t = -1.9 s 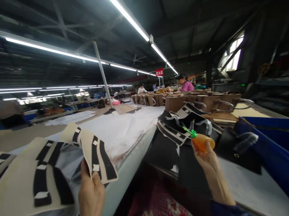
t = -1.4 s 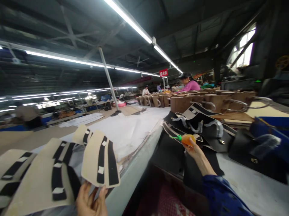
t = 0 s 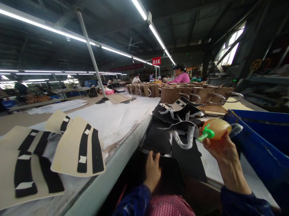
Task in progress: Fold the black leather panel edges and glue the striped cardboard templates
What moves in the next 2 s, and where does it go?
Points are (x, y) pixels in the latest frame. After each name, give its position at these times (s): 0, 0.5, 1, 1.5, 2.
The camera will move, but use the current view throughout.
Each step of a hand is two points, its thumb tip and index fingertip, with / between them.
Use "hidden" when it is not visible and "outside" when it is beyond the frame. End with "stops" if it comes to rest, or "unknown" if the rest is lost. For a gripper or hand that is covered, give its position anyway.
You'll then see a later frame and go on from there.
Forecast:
orange glue bottle with green nozzle: (215, 130) (226, 135) (228, 142) (238, 152) (240, 153)
black leather sheet: (163, 174) (161, 182) (158, 179) (163, 180) (162, 178)
left hand: (158, 168)/(159, 154) (157, 175)/(156, 167) (148, 173)/(144, 164) (154, 166)/(153, 162) (154, 167)/(151, 161)
right hand: (226, 130)/(212, 120) (236, 138)/(221, 126) (233, 141)/(223, 135) (242, 149)/(230, 144) (247, 151)/(239, 147)

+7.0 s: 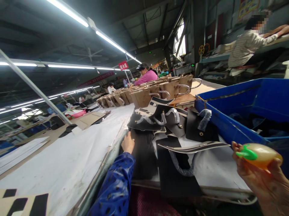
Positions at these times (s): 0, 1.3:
orange glue bottle with green nozzle: (261, 156) (203, 127)
beige panel with black stripes: (192, 148) (180, 147)
right hand: (269, 156)/(242, 145) (208, 124)/(197, 120)

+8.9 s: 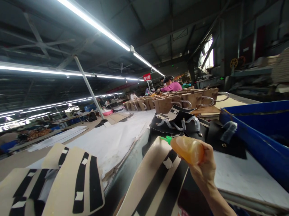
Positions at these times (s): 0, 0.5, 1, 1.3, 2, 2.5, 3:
orange glue bottle with green nozzle: (187, 149) (186, 148) (226, 142) (208, 137) (196, 120) (189, 111) (187, 125)
beige panel with black stripes: hidden hidden (116, 146) (111, 146) stops
beige panel with black stripes: (166, 122) (166, 122) (166, 122) (166, 122) (164, 123) (162, 123) (149, 142)
right hand: (179, 154)/(194, 146) (179, 151)/(195, 142) (231, 139)/(228, 134) (212, 131)/(207, 133) unknown

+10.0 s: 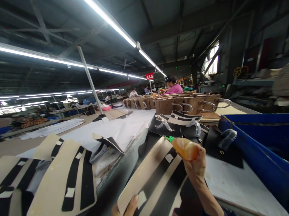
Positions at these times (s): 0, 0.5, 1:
orange glue bottle with green nozzle: (185, 148) (221, 142) (187, 134)
right hand: (177, 151)/(193, 146) (223, 138)/(221, 138) (190, 131)/(187, 131)

